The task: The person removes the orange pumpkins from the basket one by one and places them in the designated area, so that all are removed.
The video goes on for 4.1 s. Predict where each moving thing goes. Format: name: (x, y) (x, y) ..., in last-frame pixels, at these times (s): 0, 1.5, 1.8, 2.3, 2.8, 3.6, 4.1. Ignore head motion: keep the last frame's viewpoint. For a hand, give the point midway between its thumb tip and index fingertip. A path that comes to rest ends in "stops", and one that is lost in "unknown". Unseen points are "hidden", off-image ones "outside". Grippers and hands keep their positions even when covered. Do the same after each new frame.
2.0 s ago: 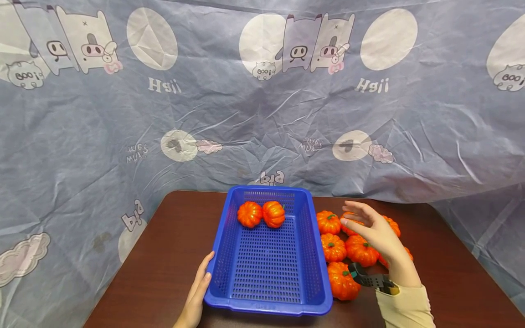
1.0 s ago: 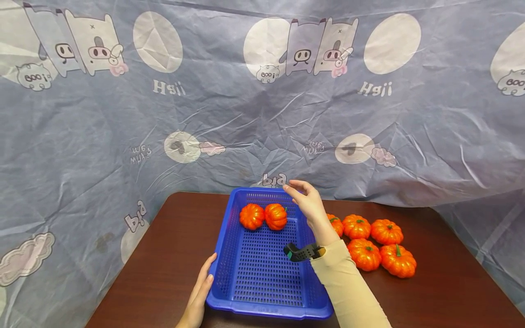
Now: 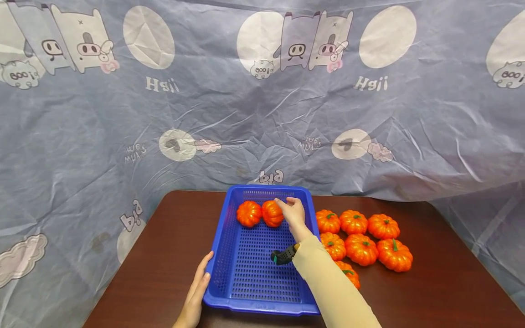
small orange pumpkin: (272, 213) (272, 211) (273, 204) (275, 197) (288, 202) (320, 225) (343, 239)
right hand: (288, 199) (281, 206) (282, 200) (287, 194) (300, 203) (332, 229) (355, 243)

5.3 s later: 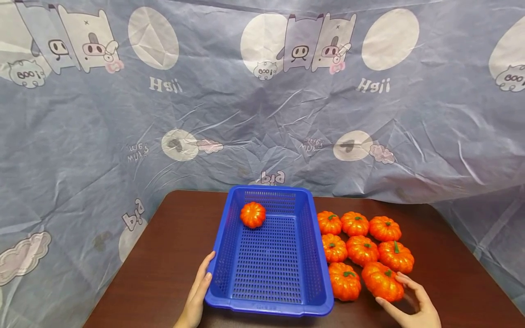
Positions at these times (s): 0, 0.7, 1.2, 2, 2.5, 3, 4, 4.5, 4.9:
right hand: (395, 287) (386, 290) (386, 288) (390, 269) (374, 228) (339, 198) (283, 182) (275, 190) (270, 201)

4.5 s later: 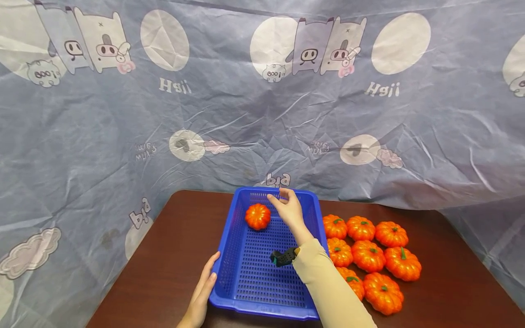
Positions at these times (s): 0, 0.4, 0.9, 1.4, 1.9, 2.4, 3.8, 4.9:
small orange pumpkin: (258, 217) (258, 217) (257, 217) (255, 216) (255, 217) (259, 210) (293, 193) (381, 229)
right hand: (281, 193) (275, 203) (272, 212) (269, 215) (268, 216) (271, 209) (308, 194) (397, 232)

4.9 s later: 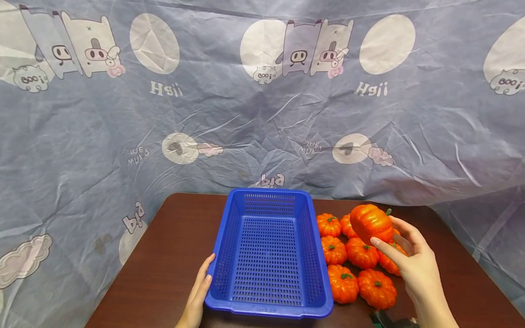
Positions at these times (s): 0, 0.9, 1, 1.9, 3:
small orange pumpkin: (372, 225) (415, 275) (418, 280) (417, 294) (416, 294)
right hand: (387, 228) (428, 277) (430, 282) (423, 294) (427, 295)

